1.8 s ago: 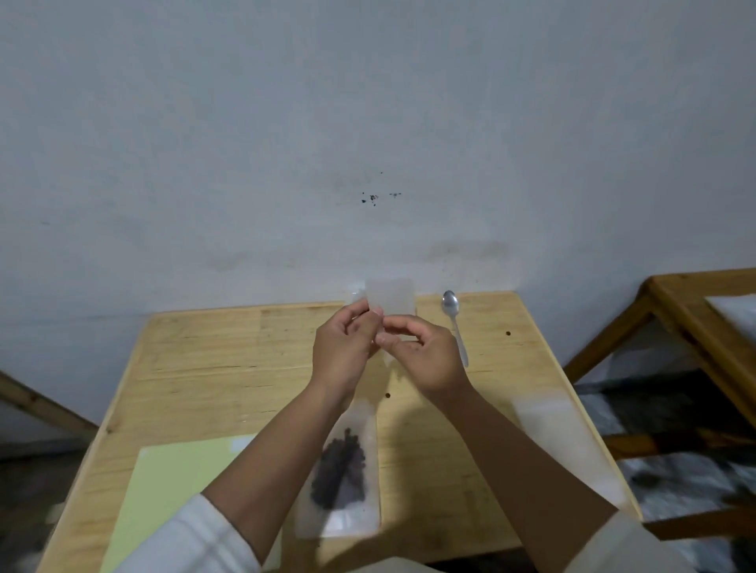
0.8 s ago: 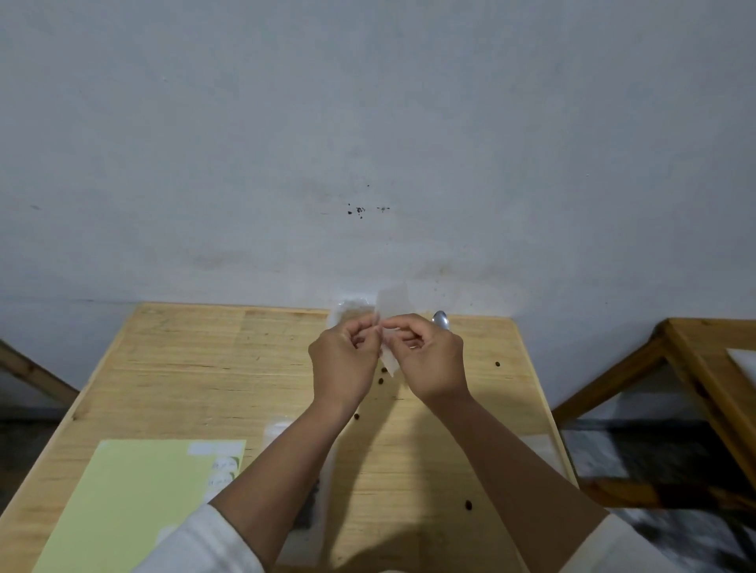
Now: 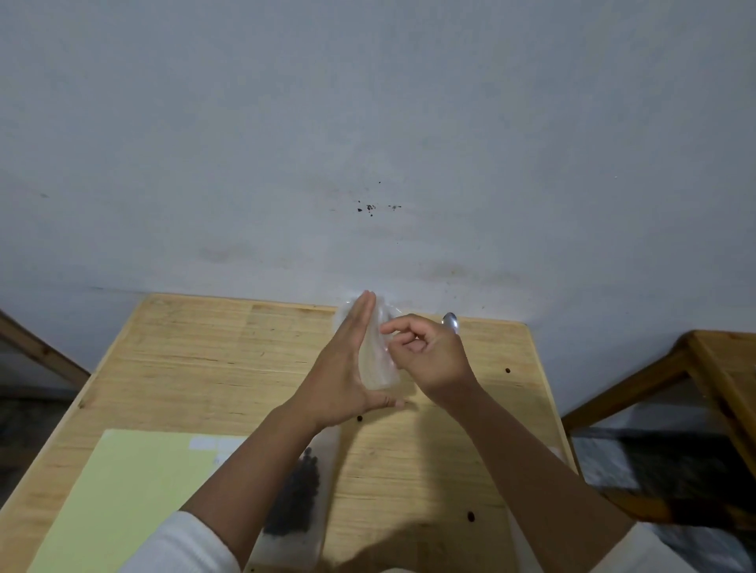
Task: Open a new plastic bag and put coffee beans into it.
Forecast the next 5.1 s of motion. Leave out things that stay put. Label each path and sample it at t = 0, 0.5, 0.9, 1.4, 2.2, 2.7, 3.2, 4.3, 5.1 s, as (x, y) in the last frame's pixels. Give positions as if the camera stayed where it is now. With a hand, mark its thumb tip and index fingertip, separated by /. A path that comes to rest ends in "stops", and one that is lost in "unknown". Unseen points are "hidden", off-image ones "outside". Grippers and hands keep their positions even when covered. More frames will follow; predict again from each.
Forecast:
metal spoon: (450, 324) (450, 324) (450, 340) (446, 344) (399, 325) (403, 319) (409, 321) (405, 317) (393, 304)
translucent zip bag: (378, 347) (336, 359) (324, 356) (318, 340) (319, 350) (334, 344) (337, 340) stops
left hand: (407, 403)/(373, 295) (368, 377)/(331, 313) (356, 374)/(314, 315) (351, 354)/(305, 301) (351, 362)/(302, 313) (364, 354)/(319, 307) stops
right hand: (392, 344)/(380, 332) (429, 351)/(424, 344) (450, 370)/(447, 366) (450, 365)/(450, 354) (418, 324)/(407, 323) (430, 320)/(418, 320) (436, 304)/(424, 319) (430, 298)/(418, 314) (423, 299)/(413, 302)

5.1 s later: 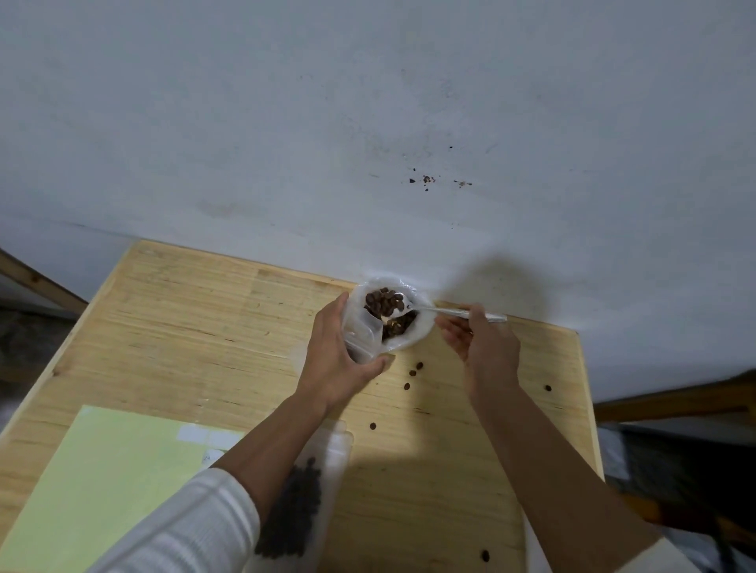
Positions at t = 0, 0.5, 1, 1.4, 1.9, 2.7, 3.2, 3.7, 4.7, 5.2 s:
metal spoon: (435, 310) (413, 337) (478, 353) (478, 353) (479, 374) stops
translucent zip bag: (360, 334) (364, 335) (369, 344) (377, 347) (407, 356) (351, 448) (290, 485) (277, 498) (283, 514) (297, 522)
left hand: (393, 356)/(346, 289) (396, 351)/(348, 280) (400, 366)/(350, 294) (406, 371)/(362, 295) (441, 393)/(384, 281) (339, 339)/(341, 337) (326, 355)/(319, 347) (299, 379)/(294, 369) (286, 490)/(288, 460) (423, 485)/(426, 460)
right hand: (473, 306)/(460, 310) (441, 362)/(440, 356) (481, 374)/(482, 368) (478, 364)/(476, 367) (416, 325)/(412, 339) (414, 345)/(418, 348) (349, 368)/(357, 370) (317, 418)/(318, 396) (300, 496)/(310, 471) (476, 514)/(487, 485)

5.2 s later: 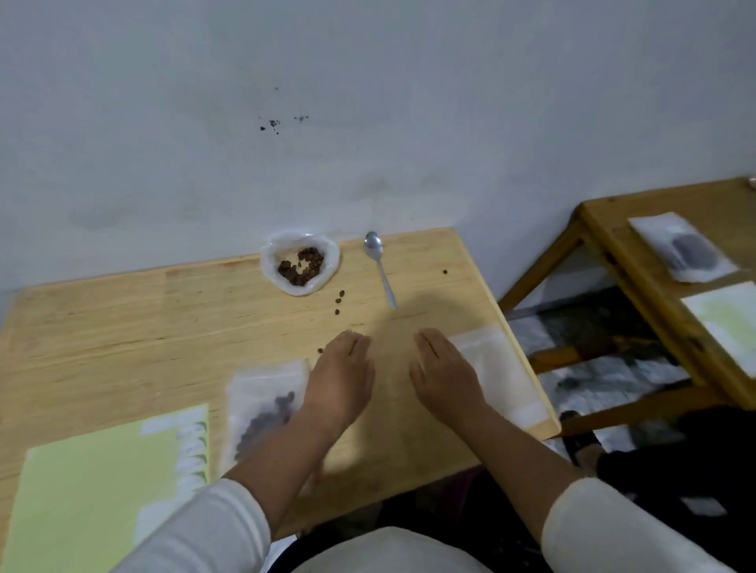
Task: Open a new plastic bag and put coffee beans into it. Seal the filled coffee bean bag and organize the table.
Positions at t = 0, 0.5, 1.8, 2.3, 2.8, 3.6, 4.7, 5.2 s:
metal spoon: (380, 267) (380, 267) (380, 267) (380, 267) (380, 267) hidden (379, 251) (371, 254)
translucent zip bag: (502, 378) (493, 364) (349, 273) (272, 268) (312, 229) (335, 238) (263, 280) (271, 289)
left hand: (370, 358)/(367, 345) (457, 351)/(451, 329) (344, 239)/(318, 228) (282, 261)/(278, 248) (305, 231)/(306, 220) (330, 239)/(317, 218) (297, 308)/(239, 266) (305, 313)/(247, 277)
right hand: (415, 361)/(420, 345) (487, 389)/(490, 371) (357, 267)/(351, 251) (287, 273)/(281, 259) (327, 237)/(312, 232) (340, 237)/(333, 232) (390, 289)/(385, 289) (392, 280)/(389, 282)

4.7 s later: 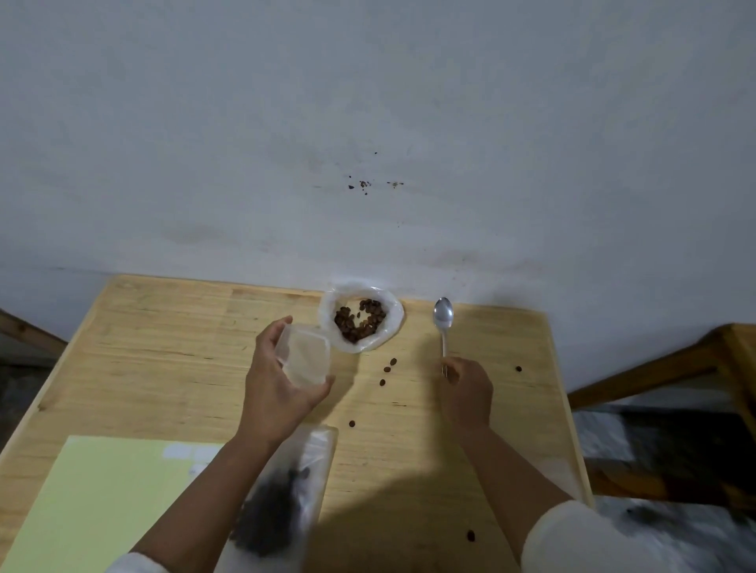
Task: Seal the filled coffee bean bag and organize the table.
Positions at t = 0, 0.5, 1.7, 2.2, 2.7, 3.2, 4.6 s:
metal spoon: (444, 334) (435, 334) (378, 323) (393, 312) (398, 322) (387, 314) (393, 315)
translucent zip bag: (304, 357) (312, 362) (318, 352) (321, 348) (326, 346) stops
left hand: (336, 380)/(290, 320) (344, 385)/(297, 329) (348, 367)/(308, 318) (349, 360)/(305, 310) (352, 362)/(307, 312) (353, 357)/(308, 308) (354, 356)/(310, 306)
right hand: (446, 376)/(441, 373) (452, 365)/(447, 363) (410, 324)/(397, 325) (433, 304)/(415, 309) (442, 307)/(421, 317) (422, 315)/(409, 318) (430, 315)/(420, 317)

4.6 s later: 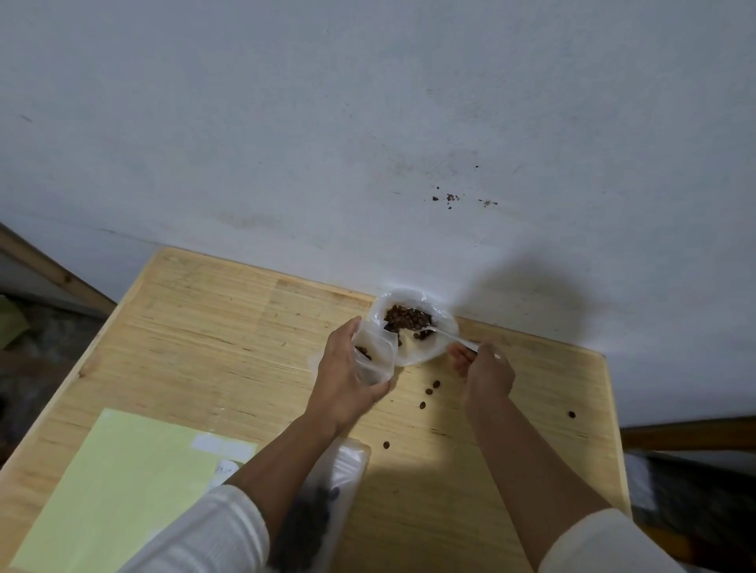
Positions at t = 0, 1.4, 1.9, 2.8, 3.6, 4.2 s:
metal spoon: (443, 334) (488, 382) (485, 373) (491, 357) stops
translucent zip bag: (373, 356) (377, 367) (384, 366) (398, 440) (319, 522) (293, 537)
left hand: (401, 377)/(359, 314) (397, 385)/(359, 321) (403, 387)/(364, 319) (397, 371)/(385, 344) (320, 381)/(326, 387) (333, 414)/(317, 409)
right hand: (485, 342)/(472, 342) (490, 416)/(490, 413) (490, 405)/(491, 406) (427, 340)/(413, 356) (395, 395)/(402, 407) (335, 419)/(357, 430)

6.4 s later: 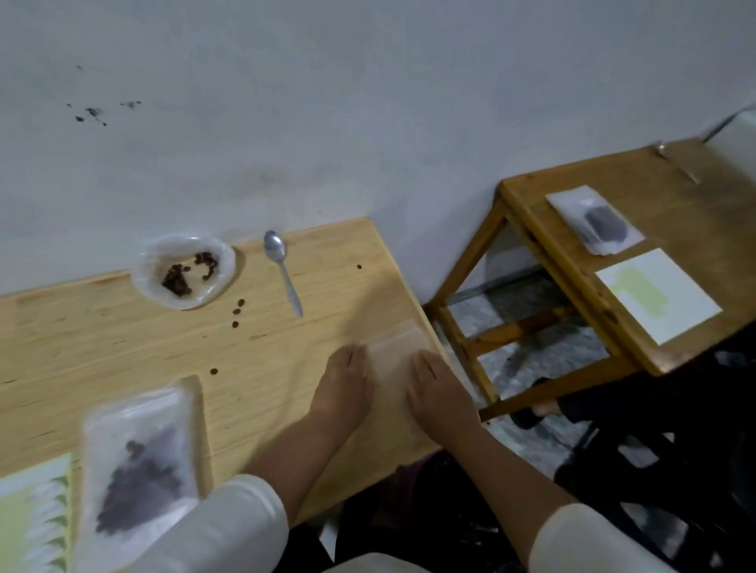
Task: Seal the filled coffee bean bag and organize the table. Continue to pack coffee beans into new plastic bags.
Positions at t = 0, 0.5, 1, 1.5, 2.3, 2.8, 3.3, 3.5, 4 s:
translucent zip bag: (399, 372) (403, 364) (353, 298) (184, 281) (190, 269) (192, 267) (183, 286) (175, 295) (108, 320)
left hand: (373, 374)/(372, 352) (377, 346)/(381, 329) (332, 273)/(324, 247) (169, 260)/(167, 254) (170, 263)/(173, 248) (149, 268)/(160, 257) (240, 329)/(148, 228) (216, 313)/(146, 234) (162, 321)/(70, 280)
right hand: (400, 393)/(410, 365) (408, 378)/(411, 361) (363, 270)/(366, 264) (172, 306)/(171, 271) (191, 268)/(173, 253) (231, 264)/(212, 258) (201, 273)/(182, 262) (204, 275)/(182, 270) (286, 288)/(277, 284)

